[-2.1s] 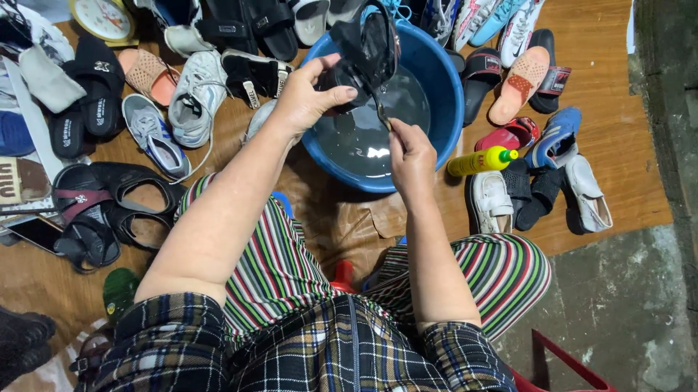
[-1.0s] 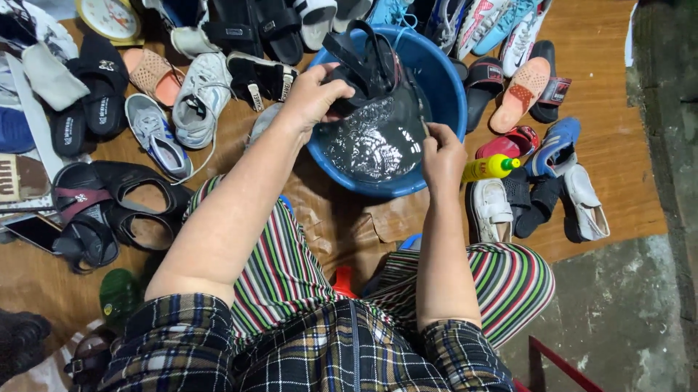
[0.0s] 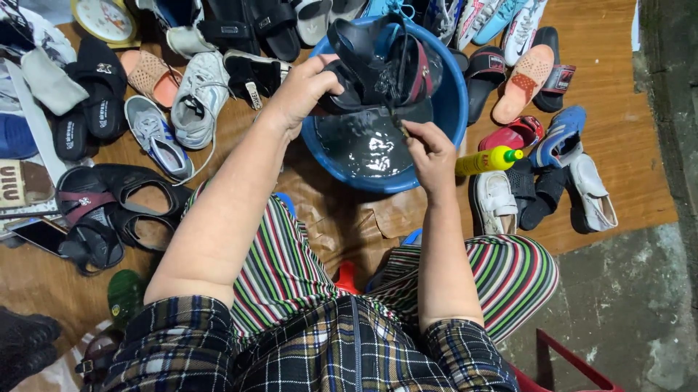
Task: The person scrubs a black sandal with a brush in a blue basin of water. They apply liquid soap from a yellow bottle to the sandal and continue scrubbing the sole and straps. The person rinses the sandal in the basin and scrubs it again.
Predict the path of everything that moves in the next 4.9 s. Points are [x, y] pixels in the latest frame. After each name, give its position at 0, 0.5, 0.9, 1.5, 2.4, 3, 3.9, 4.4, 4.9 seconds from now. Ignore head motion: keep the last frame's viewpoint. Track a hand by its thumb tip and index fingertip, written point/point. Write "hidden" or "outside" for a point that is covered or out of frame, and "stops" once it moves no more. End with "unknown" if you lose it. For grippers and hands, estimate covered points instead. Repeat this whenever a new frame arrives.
black sandal with maroon strap: [380, 71] [373, 69] [381, 61] [348, 53] [354, 55] [365, 60] [366, 60] [374, 64] [376, 71]
thin dark-handled brush: [401, 127] [388, 123] [396, 126] [399, 113] [413, 116] [385, 115] [397, 118] [384, 116] [377, 127]
left hand: [333, 87]/[349, 63] [335, 89]/[343, 62] [330, 86]/[338, 52] [317, 75]/[318, 51] [328, 69]/[327, 45] [337, 79]/[337, 48] [324, 78]/[332, 48] [328, 85]/[341, 57] [339, 99]/[348, 60]
right hand: [410, 142]/[403, 124] [395, 143]/[392, 125] [405, 146]/[399, 131] [396, 140]/[398, 126] [424, 135]/[420, 119] [398, 138]/[391, 119] [395, 140]/[396, 120] [384, 138]/[386, 118] [375, 138]/[378, 126]

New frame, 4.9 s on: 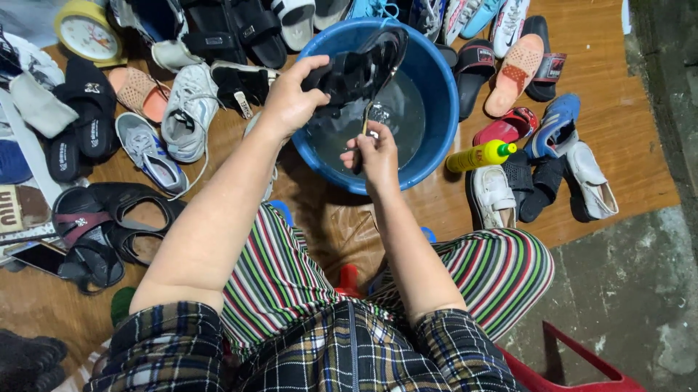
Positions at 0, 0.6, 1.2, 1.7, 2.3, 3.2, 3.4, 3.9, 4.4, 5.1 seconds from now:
black sandal with maroon strap: [356, 70] [336, 59] [321, 57] [336, 58] [333, 59] [324, 61] stops
thin dark-handled brush: [364, 125] [395, 102] [382, 106] [370, 109] [388, 110] [421, 102] [400, 98] [409, 95] [400, 91] [398, 100]
left hand: [323, 100]/[327, 62] [309, 85]/[295, 49] [289, 59]/[295, 56] [296, 64]/[295, 47] [298, 65]/[295, 49] [272, 42]/[279, 31] [269, 43]/[280, 31] [266, 39]/[275, 29] [271, 39]/[282, 30] [268, 34]/[283, 27]
right hand: [363, 136]/[365, 124] [381, 128]/[391, 116] [390, 155]/[381, 149] [374, 124]/[371, 105] [390, 121]/[390, 101] [435, 120]/[431, 110] [412, 108]/[406, 98] [420, 109]/[415, 97] [414, 107]/[406, 92] [407, 112]/[403, 101]

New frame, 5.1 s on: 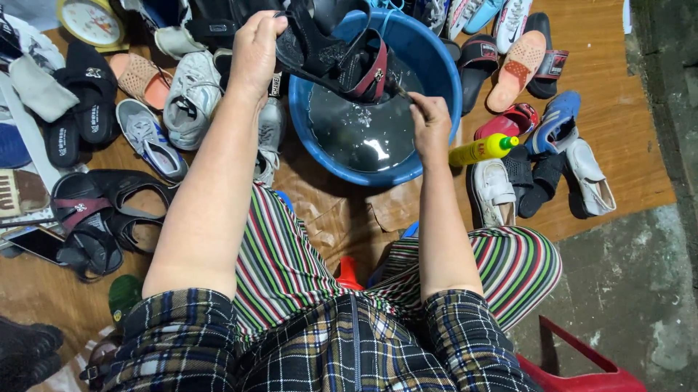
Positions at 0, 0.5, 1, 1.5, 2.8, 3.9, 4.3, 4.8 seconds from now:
black sandal with maroon strap: [332, 54] [327, 54] [323, 52] [324, 58] [317, 48] [309, 34] [319, 35] [354, 57]
thin dark-handled brush: [405, 95] [399, 102] [392, 151] [394, 97] [385, 158] [397, 134] [374, 114] [370, 117]
left hand: [275, 22]/[291, 16] [281, 27]/[288, 16] [279, 30]/[279, 22] [273, 23]/[281, 24] [279, 32]/[274, 20] [262, 22]/[257, 3] [305, 63]/[279, 35] [329, 90]/[315, 55]
right hand: [413, 108]/[409, 95] [411, 117]/[410, 110] [397, 154]/[397, 153] [403, 106]/[400, 99] [397, 157]/[397, 159] [402, 142]/[397, 138] [375, 128]/[379, 105] [355, 143]/[364, 100]

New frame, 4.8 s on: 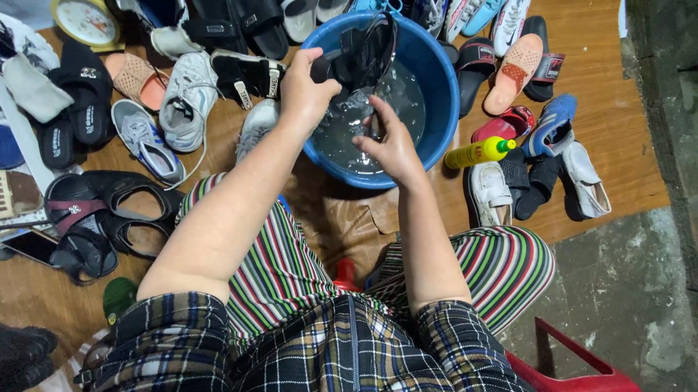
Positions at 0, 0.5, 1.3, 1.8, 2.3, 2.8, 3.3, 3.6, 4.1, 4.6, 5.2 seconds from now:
black sandal with maroon strap: [358, 57] [363, 58] [370, 64] [369, 61] [368, 60] [364, 58] [358, 55] [351, 60] [325, 63] [320, 59] [339, 66]
thin dark-handled brush: [373, 118] [374, 110] [356, 122] [363, 114] [361, 115] [358, 120] [356, 121] [392, 123] [383, 145] [380, 110] [347, 129]
left hand: [332, 89]/[319, 53] [336, 89]/[324, 56] [338, 91]/[328, 57] [324, 72]/[327, 58] [320, 68]/[323, 52] [317, 64]/[316, 46] [317, 65]/[314, 46] [318, 64]/[308, 43] [307, 57]/[286, 40] [298, 47]/[286, 42] [312, 54]/[302, 55]
right hand: [358, 143]/[368, 100] [371, 122]/[376, 96] [338, 142]/[344, 129] [343, 138]/[348, 127] [340, 139]/[345, 130] [339, 145]/[341, 137] [337, 144]/[340, 139] [378, 118]/[375, 111] [369, 145]/[387, 142] [394, 121]/[382, 113] [336, 141]/[342, 118]

